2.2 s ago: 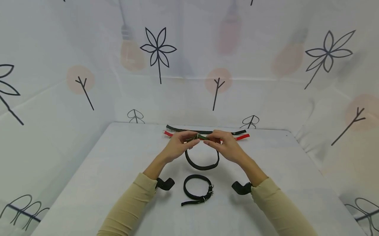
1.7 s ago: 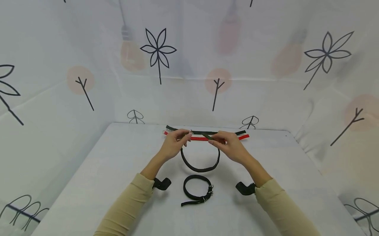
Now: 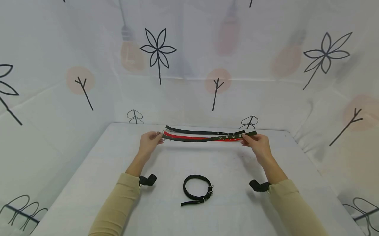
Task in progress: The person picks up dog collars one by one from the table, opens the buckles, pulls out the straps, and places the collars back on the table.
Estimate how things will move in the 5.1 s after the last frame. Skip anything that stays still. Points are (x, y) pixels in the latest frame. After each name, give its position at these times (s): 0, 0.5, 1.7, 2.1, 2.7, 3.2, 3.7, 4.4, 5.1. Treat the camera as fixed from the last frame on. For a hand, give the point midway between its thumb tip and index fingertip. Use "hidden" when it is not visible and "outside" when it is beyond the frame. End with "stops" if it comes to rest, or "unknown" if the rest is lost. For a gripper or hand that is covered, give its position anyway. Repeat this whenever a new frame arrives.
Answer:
black dog collar: (197, 189) (197, 189) (197, 189) (197, 189) (197, 189) (198, 189) (199, 182) (203, 175) (196, 152)
left hand: (167, 135) (167, 140) (164, 144) (177, 155) (193, 171) (196, 177) (197, 172) (199, 173) (192, 151)
right hand: (249, 135) (248, 141) (254, 146) (247, 151) (220, 173) (211, 182) (214, 178) (216, 173) (215, 156)

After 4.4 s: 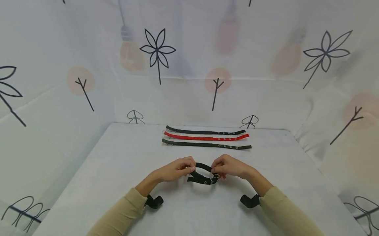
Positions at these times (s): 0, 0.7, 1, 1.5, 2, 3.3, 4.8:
black dog collar: (203, 174) (196, 152) (197, 150) (198, 149) (200, 149) (196, 155) (194, 154)
left hand: (199, 172) (192, 151) (193, 149) (196, 149) (197, 148) (205, 147) (202, 147)
right hand: (217, 173) (215, 156) (213, 153) (215, 153) (215, 145) (208, 149) (210, 144)

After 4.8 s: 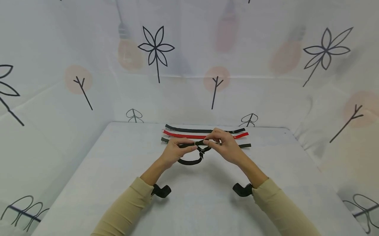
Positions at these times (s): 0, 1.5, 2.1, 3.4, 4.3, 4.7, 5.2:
left hand: (201, 146) (199, 143) (205, 147) (203, 143) (209, 148) (200, 139) (201, 139)
right hand: (209, 143) (218, 130) (208, 142) (210, 138) (206, 139) (206, 142) (206, 144)

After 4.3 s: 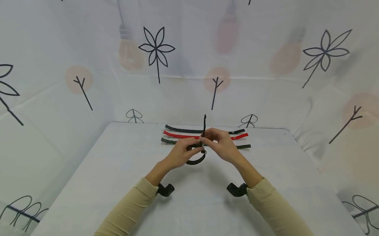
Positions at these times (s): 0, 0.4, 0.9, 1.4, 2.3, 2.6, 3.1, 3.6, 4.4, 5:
black dog collar: (196, 153) (191, 147) (194, 147) (194, 148) (199, 154) (196, 156) (199, 159) (200, 160) (202, 156) (207, 146)
left hand: (209, 148) (200, 139) (201, 139) (195, 135) (199, 138) (195, 136) (201, 140) (201, 140) (170, 133) (166, 140)
right hand: (206, 139) (206, 143) (206, 145) (211, 145) (207, 143) (210, 145) (208, 145) (210, 147) (239, 140) (247, 145)

